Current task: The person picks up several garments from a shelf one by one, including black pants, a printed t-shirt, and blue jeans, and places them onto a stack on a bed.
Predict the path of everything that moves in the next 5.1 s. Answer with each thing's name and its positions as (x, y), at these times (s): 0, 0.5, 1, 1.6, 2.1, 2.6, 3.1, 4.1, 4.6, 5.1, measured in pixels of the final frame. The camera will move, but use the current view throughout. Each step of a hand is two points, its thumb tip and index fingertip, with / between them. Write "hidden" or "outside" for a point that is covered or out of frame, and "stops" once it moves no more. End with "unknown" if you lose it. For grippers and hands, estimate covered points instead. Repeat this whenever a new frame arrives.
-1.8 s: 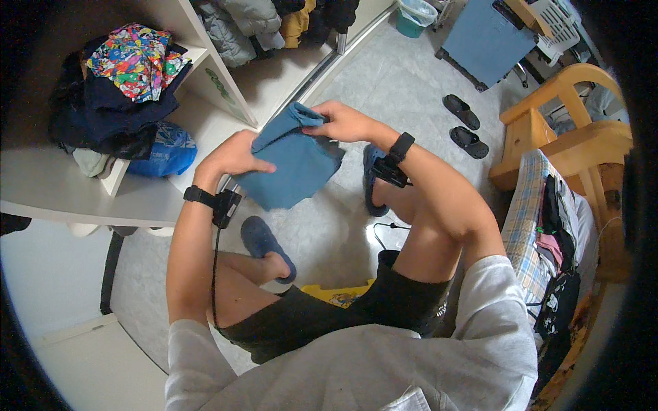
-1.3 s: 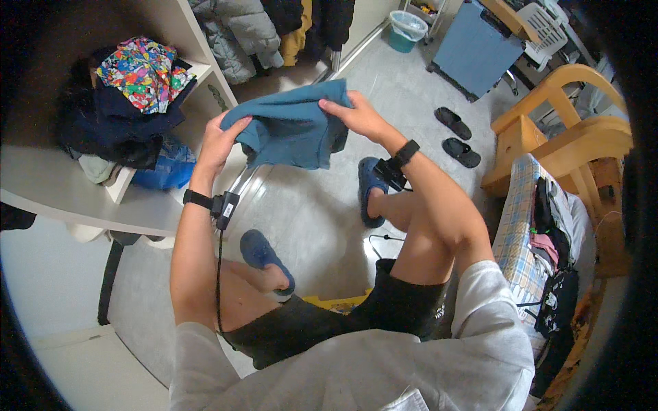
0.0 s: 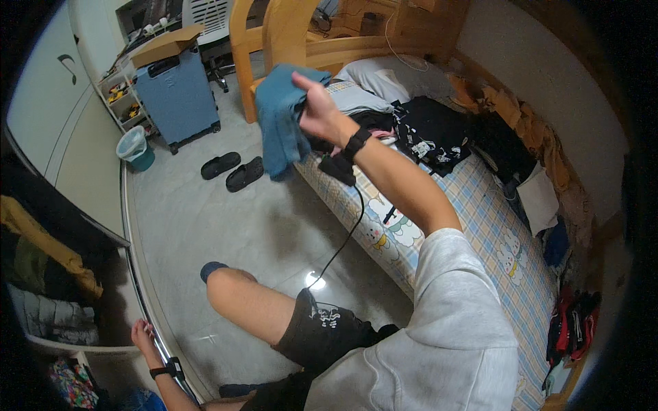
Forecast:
teal folded garment: (282, 115) (345, 108) (316, 122) stops
colorful printed t-shirt: (72, 382) (72, 382) (72, 382) (72, 382) hidden (54, 342) (49, 342) (130, 317) (165, 164) (255, 153)
left hand: (138, 318)/(140, 318) (150, 325)/(151, 325) (169, 318)/(169, 317) (149, 365)/(143, 359) (150, 376)/(146, 372) (155, 377)/(150, 372) (141, 368)/(131, 362) (125, 338)/(121, 327) (124, 383)/(127, 379) (132, 376)/(134, 374)
right hand: (296, 72)/(276, 79) (376, 106)/(380, 107) (273, 139)/(270, 133) (85, 378)/(79, 370) (74, 385)/(61, 369) (62, 348)/(62, 344) (42, 328)/(41, 320) (117, 312)/(116, 305) (185, 134)/(182, 134) (278, 139)/(280, 132)

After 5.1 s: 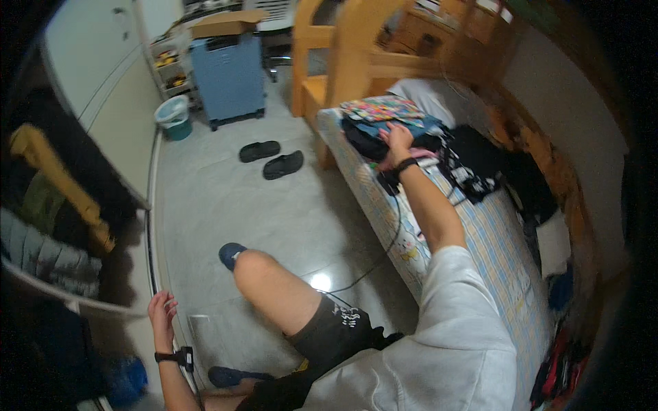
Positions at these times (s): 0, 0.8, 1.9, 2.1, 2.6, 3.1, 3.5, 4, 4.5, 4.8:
navy knit garment: (62, 339) (62, 339) (78, 327) (110, 334) (120, 309) (218, 213) (428, 121) (488, 171) (480, 175) (480, 175)
left hand: (165, 295)/(167, 294) (162, 319)/(159, 312) (83, 338)/(95, 317) (105, 321)/(109, 309) (123, 296)/(120, 281) (150, 275)/(151, 270) (172, 281)/(173, 278) (177, 290)/(177, 289) (187, 308)/(184, 300) (169, 307)/(165, 293)
right hand: (387, 126)/(387, 122) (74, 316)/(76, 313) (79, 285)/(80, 298) (110, 277)/(111, 294) (135, 259)/(133, 261) (246, 163)/(242, 153) (449, 98)/(438, 91) (494, 186)/(505, 188) (364, 154)/(360, 138) (203, 209)/(196, 200)

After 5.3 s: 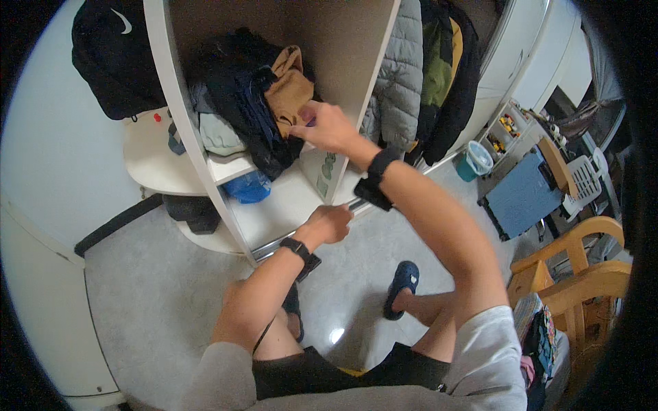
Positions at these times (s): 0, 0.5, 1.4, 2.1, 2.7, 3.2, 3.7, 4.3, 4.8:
brown knit garment: (289, 92) (299, 82) (347, 95) (431, 242) (536, 299) (562, 377) (537, 404) (551, 402) hidden
left hand: (346, 229)/(345, 219) (338, 228)/(338, 218) (339, 182)/(329, 173) (383, 209)/(386, 212) (404, 235)/(403, 237) (373, 241)/(372, 244) (370, 247)/(367, 250) (379, 257)/(380, 255) (363, 257)/(365, 250)
right hand: (296, 130)/(304, 113) (304, 106)/(305, 98) (377, 84)/(360, 84) (438, 213)/(422, 219) (538, 279)/(536, 278) unknown

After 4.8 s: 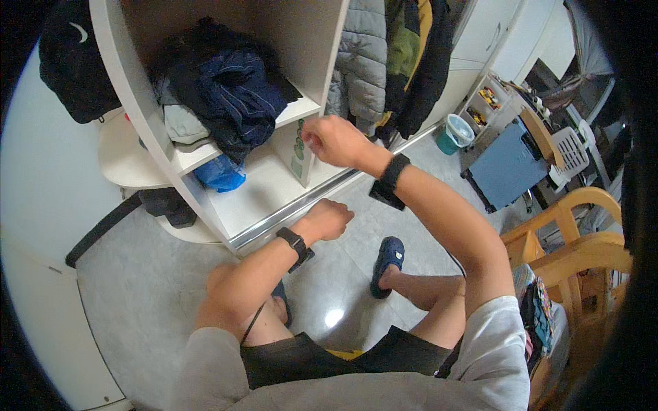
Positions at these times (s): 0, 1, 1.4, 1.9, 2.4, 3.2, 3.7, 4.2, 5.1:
dark blue jeans with white stitching: (242, 95) (247, 80) (238, 77) (248, 77) (285, 71) (311, 67) (378, 79) (431, 155) (372, 197)
black pants: (200, 103) (200, 103) (200, 103) (200, 103) (200, 103) (210, 114) (219, 116) (228, 121) (284, 114)
left hand: (343, 226)/(344, 219) (345, 217)/(344, 215) (342, 221)/(350, 207) (347, 214)/(359, 203) (314, 170)/(306, 169) (232, 132)/(259, 142) (236, 131)/(249, 141) (250, 131)/(258, 139) (264, 124)/(265, 137)
right hand: (318, 145)/(314, 142) (249, 86)/(259, 82) (219, 101)/(242, 91) (234, 108)/(252, 96) (293, 61)/(298, 63) (340, 39)/(341, 43) (426, 53)/(416, 56) (471, 137)/(463, 135) (397, 175)/(389, 176)

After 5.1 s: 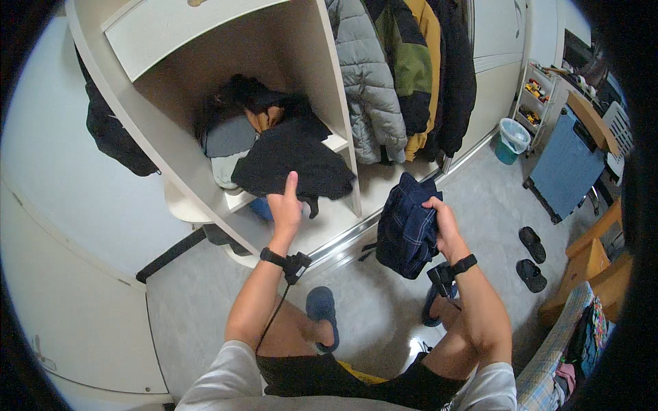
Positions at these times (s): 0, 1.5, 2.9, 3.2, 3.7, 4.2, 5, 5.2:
dark blue jeans with white stitching: (409, 226) (386, 215) (387, 226) (398, 218) (513, 263) hidden hidden hidden
black pants: (291, 162) (273, 90) stops
left hand: (287, 170)/(292, 180) (366, 224)/(364, 199) (398, 227)/(395, 217) (368, 195)/(382, 198) (421, 212)/(443, 221) (429, 234)/(439, 242) (421, 243)/(427, 248) (411, 245)/(417, 250)
right hand: (426, 203)/(420, 204) (420, 216)/(421, 210) (407, 216)/(412, 207) (431, 207)/(424, 201) (525, 243)/(518, 236) unknown

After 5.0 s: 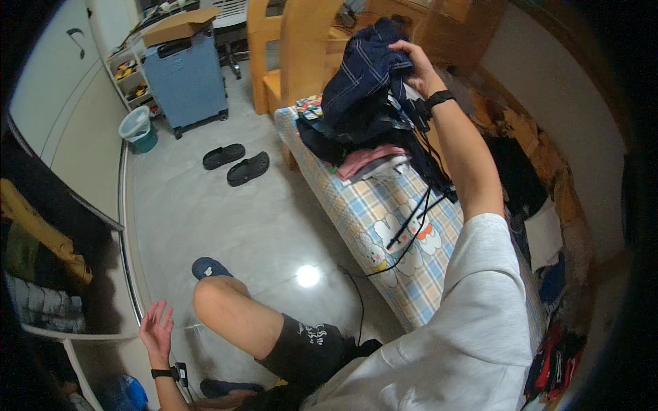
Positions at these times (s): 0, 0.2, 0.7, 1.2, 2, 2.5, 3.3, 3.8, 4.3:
dark blue jeans with white stitching: (368, 74) (337, 112) (339, 107) (308, 160) stops
black pants: hidden hidden hidden hidden hidden hidden (40, 332) (40, 332) (59, 346)
left hand: (146, 312)/(156, 302) (147, 321)/(157, 312) (153, 316)/(160, 308) (173, 349)/(167, 341) (142, 362)/(140, 361) (141, 357)/(140, 356) (123, 364)/(120, 362) (125, 357)/(123, 355) (100, 362)/(94, 362)
right hand: (391, 46)/(393, 49) (366, 85)/(371, 87) (351, 82)/(360, 67) (310, 112)/(324, 108) (76, 355)/(72, 347) unknown

